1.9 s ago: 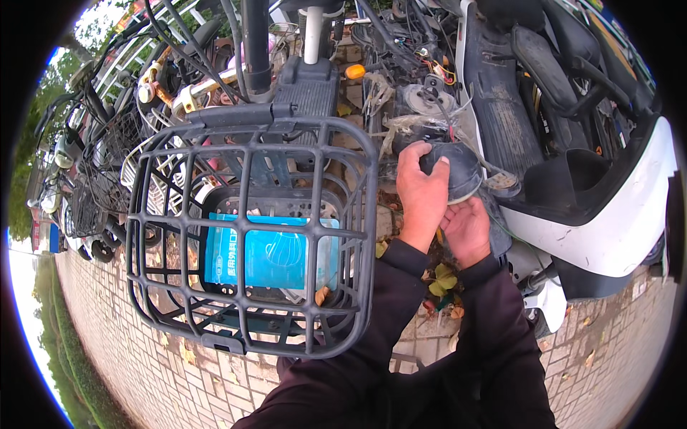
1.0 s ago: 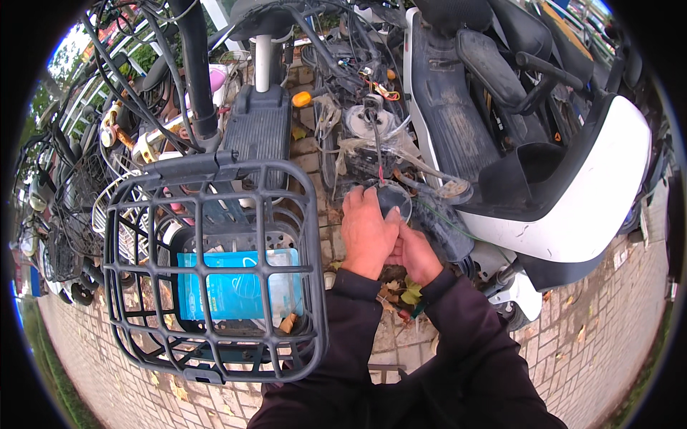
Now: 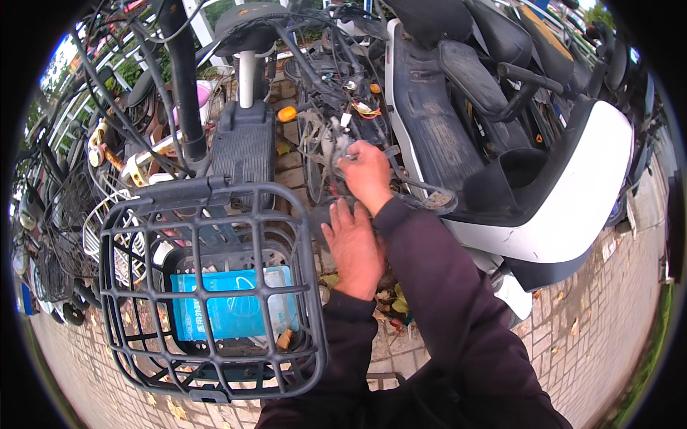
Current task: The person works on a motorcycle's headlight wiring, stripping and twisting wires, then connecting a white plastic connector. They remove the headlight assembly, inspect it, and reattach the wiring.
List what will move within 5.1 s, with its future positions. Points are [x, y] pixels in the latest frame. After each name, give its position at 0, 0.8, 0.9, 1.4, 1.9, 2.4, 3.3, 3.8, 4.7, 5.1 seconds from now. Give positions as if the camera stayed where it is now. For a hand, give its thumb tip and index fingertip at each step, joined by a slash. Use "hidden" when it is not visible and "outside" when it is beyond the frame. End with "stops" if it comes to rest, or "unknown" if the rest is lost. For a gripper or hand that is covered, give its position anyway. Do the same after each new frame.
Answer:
round black headlight assembly with broken housing: [327, 177] [305, 165] [300, 163] [306, 164] stops
left hand: [372, 235]/[355, 206] [353, 243]/[351, 232] [354, 242]/[351, 231] [359, 229]/[359, 221] [379, 232]/[374, 223] [387, 221]/[377, 196] [375, 211]/[361, 190] [377, 212]/[368, 193] stops
right hand: [341, 159]/[348, 153] [298, 186]/[298, 155] [299, 187]/[298, 157] [350, 198]/[347, 190] [384, 283]/[379, 275] [399, 256]/[398, 247] [371, 96]/[371, 98] [358, 112]/[362, 112] [363, 113]/[370, 115] [364, 114]/[372, 120]

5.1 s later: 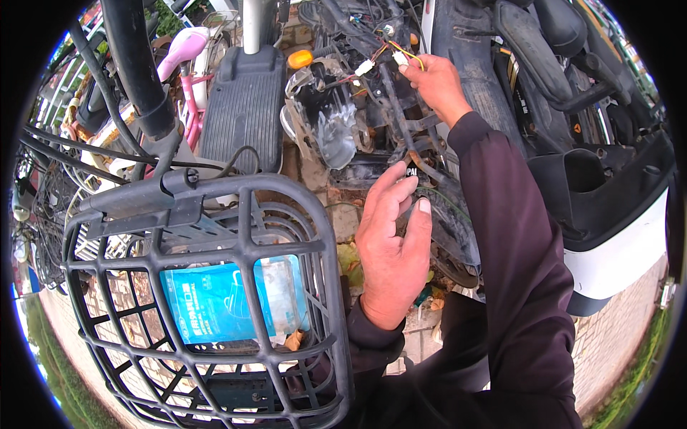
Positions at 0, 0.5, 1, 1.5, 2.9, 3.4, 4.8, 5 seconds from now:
right hand: [400, 67]/[409, 76] [402, 69]/[411, 68] [404, 67]/[411, 70] [404, 69]/[407, 73] [398, 57]/[396, 63] [406, 62]/[400, 67] [396, 59]/[392, 71] [395, 59]/[391, 70]

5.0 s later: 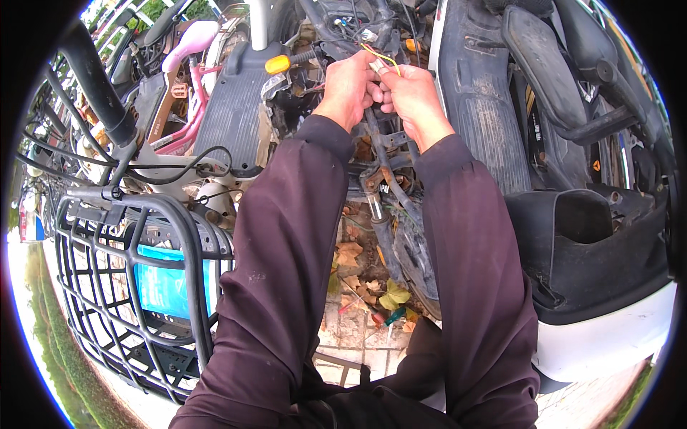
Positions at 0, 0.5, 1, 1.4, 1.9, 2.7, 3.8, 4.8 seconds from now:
right hand: [378, 66]/[373, 78] [379, 71]/[375, 81] [384, 65]/[379, 74] [382, 65]/[374, 77] [381, 67]/[372, 77] [381, 68]/[376, 80] [389, 69]/[383, 76] [389, 72]/[393, 83]

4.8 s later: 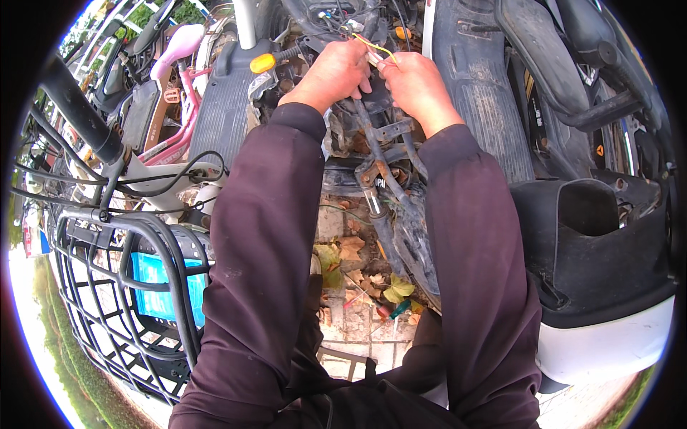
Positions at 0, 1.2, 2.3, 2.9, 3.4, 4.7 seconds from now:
left hand: [369, 57]/[372, 65] [361, 54]/[381, 55] [360, 58]/[379, 55] [355, 58]/[368, 59] [354, 60]/[378, 58] [363, 48]/[381, 47]
right hand: [378, 62]/[384, 73] [375, 58]/[374, 67] [369, 66]/[369, 68] [367, 61]/[371, 74] [367, 66]/[369, 69] [375, 55]/[369, 61]

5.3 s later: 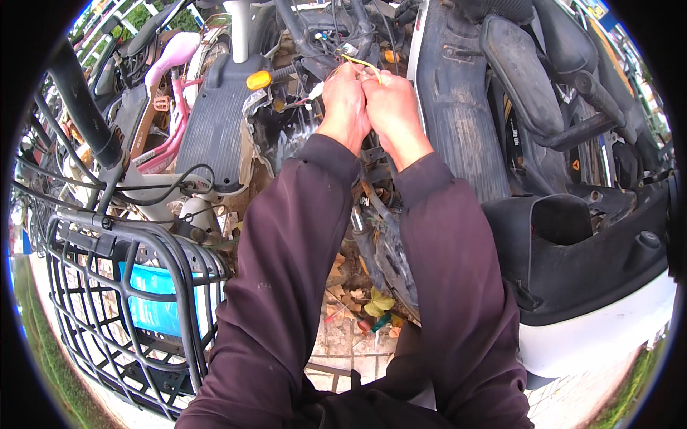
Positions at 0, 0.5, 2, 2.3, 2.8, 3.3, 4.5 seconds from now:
left hand: [355, 64]/[365, 66] [362, 73]/[375, 76] [365, 61]/[379, 70] [363, 58]/[378, 66] [357, 70]/[384, 72] [358, 72]/[372, 75] [353, 69]/[359, 66]

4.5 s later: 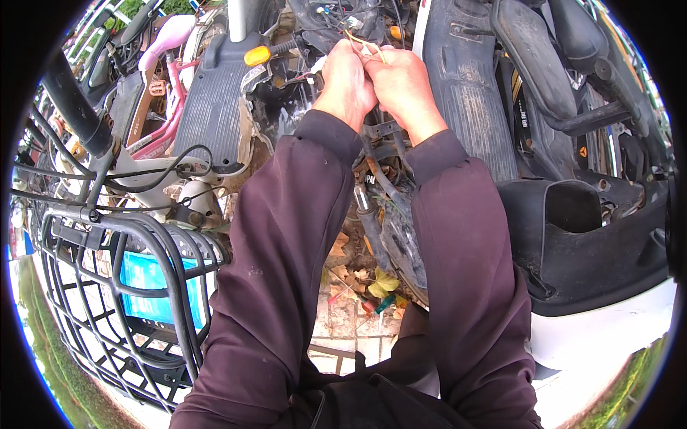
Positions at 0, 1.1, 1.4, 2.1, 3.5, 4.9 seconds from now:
left hand: [357, 43]/[364, 40] [356, 40]/[376, 44] [364, 40]/[379, 50] [359, 40]/[369, 42] [364, 39]/[379, 41] [357, 46]/[372, 46]

